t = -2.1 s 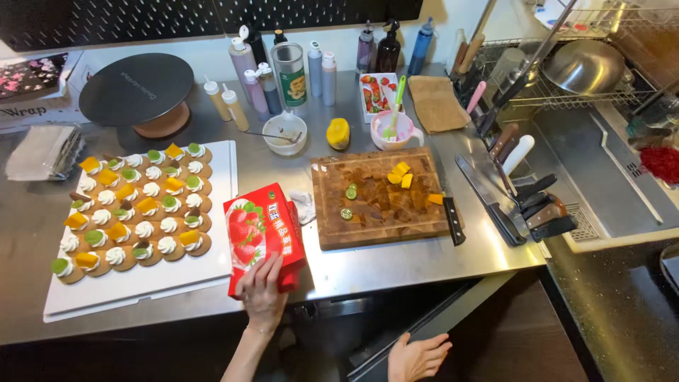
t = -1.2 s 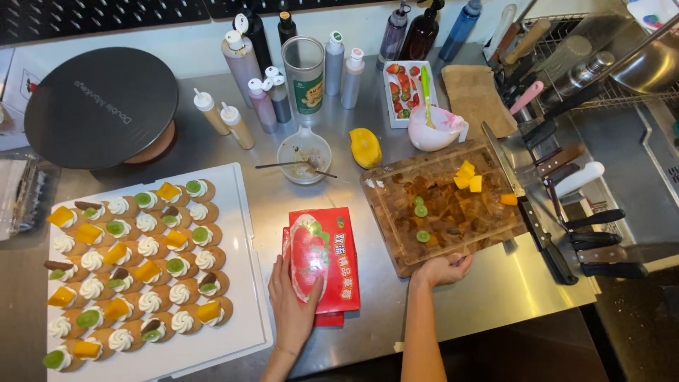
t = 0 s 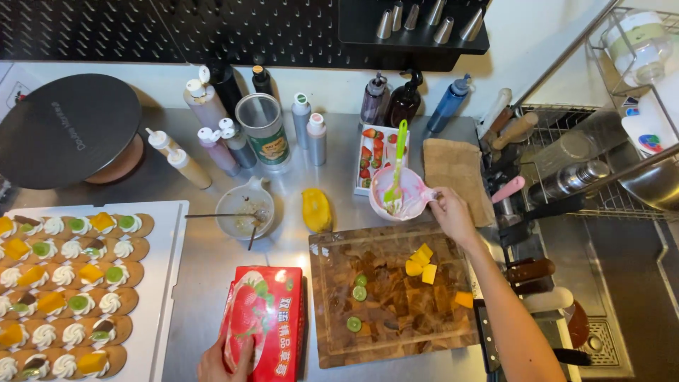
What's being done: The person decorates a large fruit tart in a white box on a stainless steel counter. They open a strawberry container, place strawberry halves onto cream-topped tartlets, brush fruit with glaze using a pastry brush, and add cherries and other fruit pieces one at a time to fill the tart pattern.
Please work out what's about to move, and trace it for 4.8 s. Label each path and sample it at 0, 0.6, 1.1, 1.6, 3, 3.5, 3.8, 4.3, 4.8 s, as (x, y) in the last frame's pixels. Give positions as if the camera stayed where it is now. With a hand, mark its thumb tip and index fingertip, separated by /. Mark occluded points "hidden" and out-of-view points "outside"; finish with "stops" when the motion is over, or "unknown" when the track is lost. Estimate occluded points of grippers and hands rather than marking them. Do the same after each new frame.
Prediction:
red strawberry box lid: (265, 324) (271, 339) outside outside (477, 289) stops
red strawberry box lid: (231, 313) (231, 313) (231, 313) (231, 313) (254, 327) (246, 325) (240, 321) (401, 369) (498, 271)
white foam sheet: hidden hidden hidden hidden outside (488, 298) (484, 342) stops
white foam sheet: hidden hidden hidden hidden hidden hidden hidden outside (240, 366)
pink-stained jug with green spatula: (399, 193) (448, 176) stops
left hand: (249, 344)/(220, 335) (251, 362)/(231, 350) outside outside outside/(251, 357) outside/(230, 342) (266, 377)/(220, 343) outside (225, 381)/(222, 375)
right hand: (431, 202)/(433, 193) (475, 211)/(497, 197) outside outside outside (496, 314)/(519, 310) outside/(466, 379) outside (522, 301)/(531, 294)

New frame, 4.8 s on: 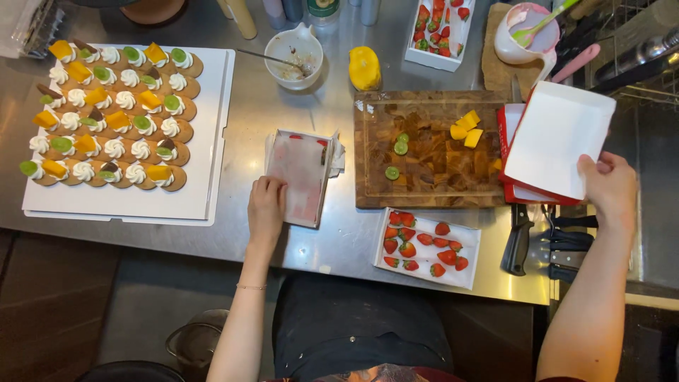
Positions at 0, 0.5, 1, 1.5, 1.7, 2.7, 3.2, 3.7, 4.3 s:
white foam sheet: (298, 178) (287, 158) (573, 146) (548, 121) stops
thin wooden-handled pastry brush: hidden hidden hidden hidden hidden (201, 37) (294, 62) (286, 45) (293, 59)
red strawberry: hidden hidden hidden hidden hidden (175, 146) (132, 109) (115, 108) (107, 116)
left hand: (284, 188)/(282, 182) (285, 179)/(280, 180) (327, 196)/(328, 189) (269, 198)/(273, 187) (280, 211)/(290, 198) (163, 155)/(169, 137) (114, 106)/(129, 106) (94, 106)/(109, 104) (85, 112)/(101, 116)
right hand: (582, 160)/(592, 158) (435, 214)/(431, 203) (593, 155)/(581, 165) (389, 152)/(383, 154) (305, 199)/(307, 195) (173, 161)/(180, 140) (303, 64)/(316, 61) (295, 41)/(301, 52) (301, 52)/(304, 64)

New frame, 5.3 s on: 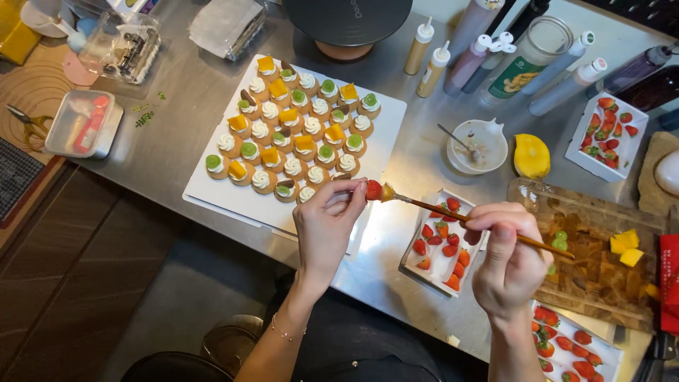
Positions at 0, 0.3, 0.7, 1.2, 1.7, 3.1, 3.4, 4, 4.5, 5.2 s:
thin wooden-handled pastry brush: (477, 224) (405, 203) (287, 147) (205, 121) (225, 111) (339, 143) (355, 156) (426, 187) (427, 194) (433, 204)
red strawberry: (372, 190) (337, 161) (276, 115) (232, 92) (234, 88) (240, 71) (243, 73) (244, 71) (250, 75) (302, 68)
left hand: (363, 189)/(360, 184) (325, 161)/(324, 157) (260, 111)/(266, 110) (216, 84)/(225, 83) (217, 82)/(225, 81) (235, 63)/(233, 61) (238, 66)/(236, 65) (237, 60)/(235, 60) (248, 69)/(246, 68) (300, 60)/(297, 61)
right hand: (501, 221)/(480, 222) (425, 206)/(417, 207) (314, 167)/(306, 153) (244, 148)/(234, 133) (259, 136)/(251, 123) (364, 157)/(354, 155) (378, 169)/(368, 168) (447, 217)/(435, 208) (448, 217)/(437, 210) (453, 228)/(442, 219)

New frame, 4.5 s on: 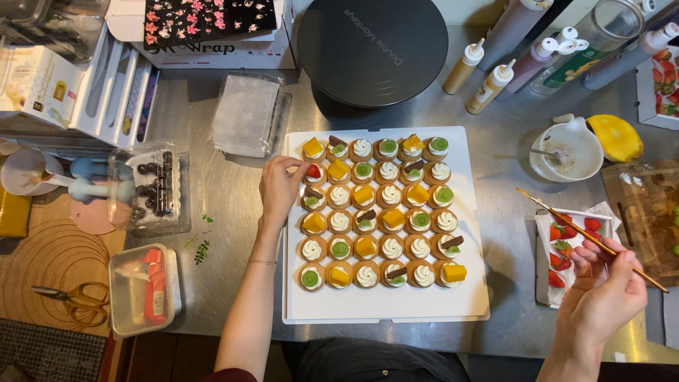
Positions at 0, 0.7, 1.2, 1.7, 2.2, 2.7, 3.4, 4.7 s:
thin wooden-handled pastry brush: (592, 240) (593, 244) (611, 240) (625, 162) (634, 153) (627, 156) stops
red strawberry: (313, 171) (364, 142) (361, 144) (371, 141) stops
left hand: (310, 166)/(304, 165) (360, 135)/(355, 136) (358, 138)/(354, 135) (406, 166)/(403, 151) outside (677, 279)/(667, 265) outside outside
right hand: (629, 257)/(603, 250) (631, 263)/(604, 254) (648, 259)/(621, 250) (629, 155)/(612, 159) (644, 149)/(632, 152) outside outside outside

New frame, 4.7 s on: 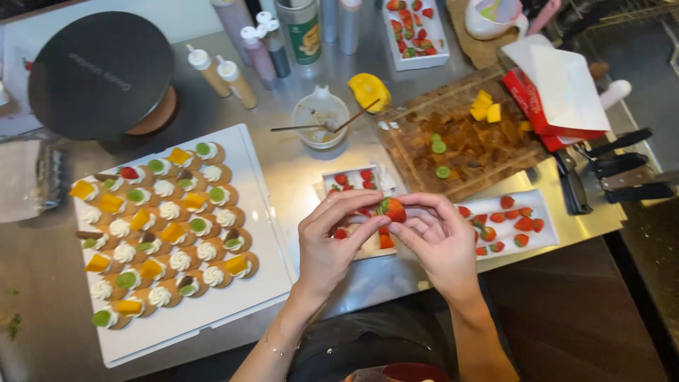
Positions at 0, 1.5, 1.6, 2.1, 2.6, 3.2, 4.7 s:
thin wooden-handled pastry brush: (356, 116) (348, 110) (350, 107) (201, 202) (42, 277) outside outside
red strawberry: (392, 209) (243, 216) (236, 220) (171, 222) (82, 253) (46, 245) (35, 245)
left hand: (384, 224)/(382, 198) (213, 210)/(221, 201) (199, 214)/(210, 206) (111, 241)/(117, 236) outside/(4, 278) outside outside
right hand: (395, 229)/(405, 197) (342, 104)/(348, 109) (344, 101)/(350, 108) (206, 192)/(208, 198) (18, 283)/(48, 266) outside outside

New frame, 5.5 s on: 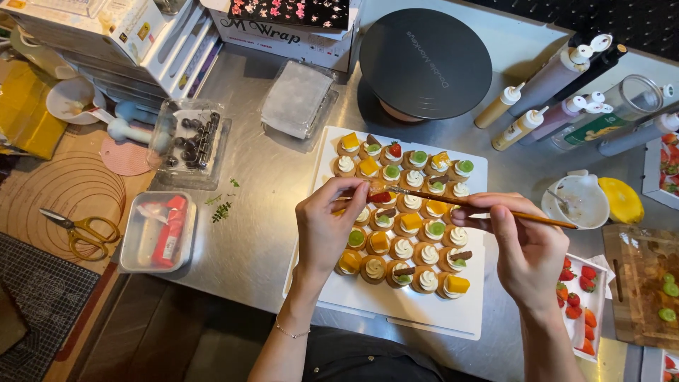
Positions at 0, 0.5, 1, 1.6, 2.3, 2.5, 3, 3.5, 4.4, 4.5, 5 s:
thin wooden-handled pastry brush: (477, 206) (522, 207) (531, 233) (605, 236) (649, 226) (658, 229) outside outside outside outside outside
red strawberry: (379, 195) (340, 157) (346, 166) stops
red strawberry: hidden hidden hidden hidden (591, 286) (591, 286) (600, 286) outside (598, 267) (580, 257) (587, 261)
left hand: (365, 188)/(364, 183) (330, 148)/(330, 143) (345, 156)/(340, 156) (330, 141)/(327, 146) (561, 295)/(555, 281) (636, 329)/(631, 315) (600, 298)/(618, 276) outside (599, 274)/(589, 252) (577, 262)/(578, 243) (627, 305)/(632, 294)
right hand: (501, 208)/(480, 201) (537, 210)/(514, 206) (559, 239)/(536, 234) (645, 270)/(632, 257) (657, 218)/(645, 226) (664, 220)/(652, 229) outside outside outside outside outside

